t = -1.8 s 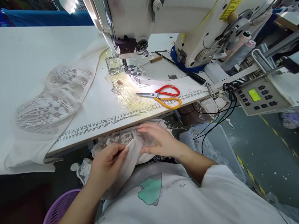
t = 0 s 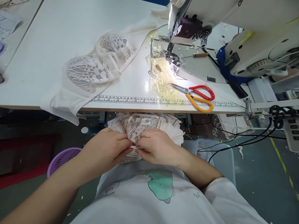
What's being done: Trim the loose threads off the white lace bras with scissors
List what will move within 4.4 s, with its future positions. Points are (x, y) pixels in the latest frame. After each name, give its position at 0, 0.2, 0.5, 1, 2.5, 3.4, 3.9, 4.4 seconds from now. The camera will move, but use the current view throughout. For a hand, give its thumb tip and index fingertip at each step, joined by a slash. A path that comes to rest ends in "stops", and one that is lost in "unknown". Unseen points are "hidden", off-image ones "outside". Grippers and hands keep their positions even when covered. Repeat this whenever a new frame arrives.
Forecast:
white lace bra: (131, 154) (124, 152) (116, 158) (118, 157) (134, 144) (132, 145) (109, 157) (88, 99)
left hand: (131, 147)/(128, 152) (117, 147)/(120, 146) (98, 151)/(98, 154) (103, 144)/(98, 129) (128, 136)/(126, 139) (120, 140)/(118, 142) (97, 144)/(99, 145) (92, 76)/(93, 79)
right hand: (136, 151)/(139, 149) (138, 150)/(140, 151) (139, 156)/(139, 156) (141, 153)/(143, 155) (169, 135)/(169, 133) (161, 131)/(161, 127) (165, 132)/(160, 133) (151, 85)/(149, 86)

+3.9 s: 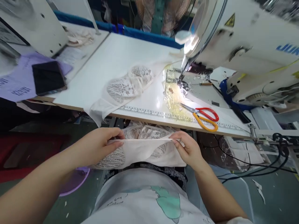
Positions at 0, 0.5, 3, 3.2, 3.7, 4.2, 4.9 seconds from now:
white lace bra: (128, 153) (120, 107) (110, 143) (99, 146) (132, 79) (135, 93) (134, 90)
left hand: (122, 140)/(121, 143) (128, 92)/(127, 94) unknown
right hand: (175, 141)/(171, 141) (166, 102)/(164, 103) (177, 132)/(182, 132) (181, 140)/(186, 141) (183, 100)/(176, 102) (176, 121)/(173, 120) (174, 122)/(172, 123)

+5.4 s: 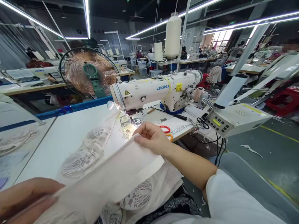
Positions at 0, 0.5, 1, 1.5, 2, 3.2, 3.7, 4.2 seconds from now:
white lace bra: (96, 190) (70, 218) (34, 196) (71, 175) (74, 176) outside outside outside
right hand: (134, 141)/(138, 136) (139, 148)/(138, 147) (119, 140)/(116, 141) (134, 159)/(132, 163) (136, 167)/(136, 171) (134, 161)/(133, 157) (167, 137)/(163, 139) (162, 139)/(162, 139)

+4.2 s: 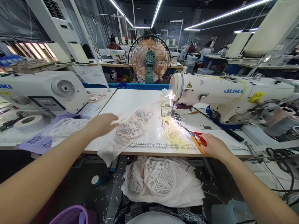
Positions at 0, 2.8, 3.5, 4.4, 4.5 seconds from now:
red and yellow handled scissors: (195, 138) (153, 171) (145, 162) (139, 159) (139, 159)
white lace bra: (70, 128) (100, 128) stops
white lace bra: (158, 178) (124, 213) (149, 186) (144, 186) (144, 186)
left hand: (117, 123)/(117, 120) (129, 193)/(127, 193) (150, 174)/(149, 170) (148, 170)/(145, 166) (148, 170)/(146, 165)
right hand: (201, 144)/(201, 144) (163, 171)/(160, 169) (153, 168)/(156, 162) (149, 162)/(152, 159) (149, 163)/(152, 159)

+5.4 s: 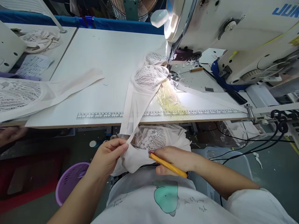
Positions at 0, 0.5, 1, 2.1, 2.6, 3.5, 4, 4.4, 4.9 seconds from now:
red and yellow handled scissors: (159, 160) (151, 154) (174, 145) (151, 163) (159, 152) (172, 160) (169, 146) (166, 137) (173, 141)
white lace bra: (135, 159) (132, 160) (149, 158) (141, 172) (132, 165) (144, 167) (159, 172) (158, 167) (154, 166)
left hand: (132, 145)/(129, 147) (131, 144)/(128, 150) (143, 158)/(144, 147) (144, 160)/(142, 166) (118, 161)/(119, 155) (130, 150)/(127, 141) (153, 153)/(153, 142) (152, 152)/(154, 151) (153, 149)/(149, 156)
right hand: (152, 176)/(163, 164) (143, 175)/(156, 161) (159, 165)/(163, 152) (158, 163)/(160, 160) (160, 162)/(165, 156) (162, 168)/(168, 164) (155, 160)/(162, 147) (150, 154)/(160, 142) (156, 155)/(162, 144)

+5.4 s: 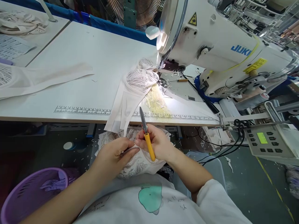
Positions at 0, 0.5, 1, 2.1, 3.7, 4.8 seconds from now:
red and yellow handled scissors: (147, 135) (150, 154) (148, 154) (140, 158) (173, 153) (154, 150)
white lace bra: (138, 164) (128, 158) (124, 158) (112, 160) (122, 161) (131, 160)
left hand: (137, 147)/(136, 151) (125, 142)/(121, 139) (118, 141)/(114, 140) (108, 141)/(109, 145) unknown
right hand: (131, 147)/(142, 139) (141, 167)/(147, 152) (138, 165)/(147, 155) (129, 163)/(139, 158) (165, 156)/(171, 154) (150, 166)/(152, 154)

